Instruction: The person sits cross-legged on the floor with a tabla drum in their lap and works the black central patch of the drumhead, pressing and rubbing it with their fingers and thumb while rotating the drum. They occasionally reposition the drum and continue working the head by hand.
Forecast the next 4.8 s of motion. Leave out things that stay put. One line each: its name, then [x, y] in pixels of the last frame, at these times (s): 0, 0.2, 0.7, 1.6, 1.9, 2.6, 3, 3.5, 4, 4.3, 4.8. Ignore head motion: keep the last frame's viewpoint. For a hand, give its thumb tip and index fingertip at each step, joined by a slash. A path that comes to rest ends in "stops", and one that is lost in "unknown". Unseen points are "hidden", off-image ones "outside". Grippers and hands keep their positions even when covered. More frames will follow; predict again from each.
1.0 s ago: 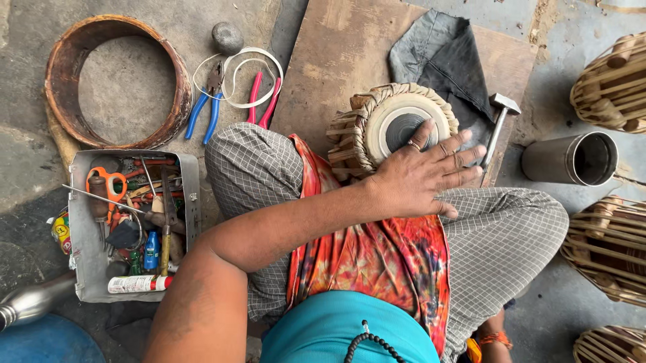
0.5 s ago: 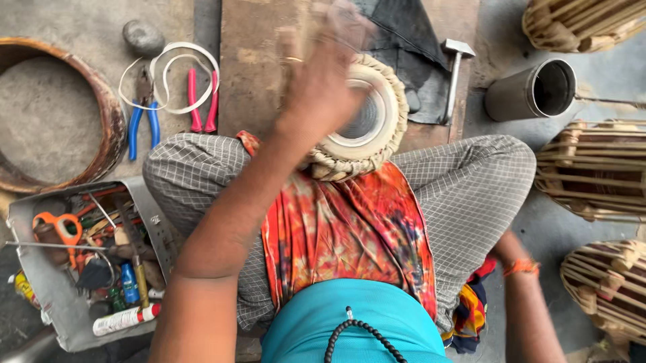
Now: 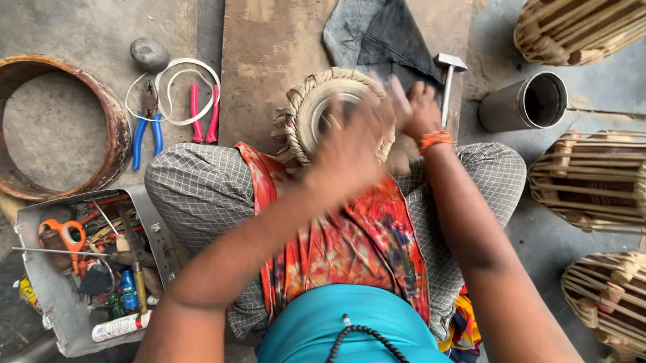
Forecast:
small tabla drum with black patch: [335, 119] [342, 130] [336, 120] [341, 121] [355, 128] [345, 131] [341, 140] [343, 129] [330, 140] [332, 143] [339, 131]
small black polishing stone: [441, 155] [457, 174] [500, 223] [372, 123] hidden hidden hidden hidden hidden hidden hidden
left hand: [396, 155]/[393, 91] [382, 124]/[356, 73] [378, 135]/[415, 81] [357, 73]/[352, 45] [355, 76]/[366, 76] [343, 74]/[357, 73] [335, 76]/[352, 70] [331, 77]/[346, 80] [326, 75]/[339, 76] [325, 76]/[339, 75] [322, 71]/[334, 76]
right hand: [393, 107]/[412, 89] [392, 109]/[408, 95] [504, 202]/[504, 215] [370, 93]/[378, 80] [354, 83]/[351, 67] [304, 133]/[314, 118] [296, 127]/[321, 114] [291, 172]/[302, 153] [297, 163]/[302, 151] [295, 126]/[305, 105] [286, 142]/[293, 123]

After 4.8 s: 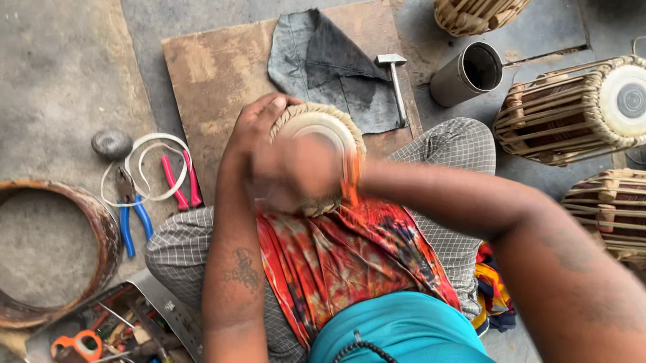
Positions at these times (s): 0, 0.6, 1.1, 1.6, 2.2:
left hand: [276, 105]/[289, 106] [285, 104]/[298, 107] [289, 103]/[300, 109] stops
right hand: [266, 181]/[266, 162] [275, 223]/[285, 200] [311, 177]/[305, 164] [297, 170]/[297, 157] [296, 206]/[286, 189]

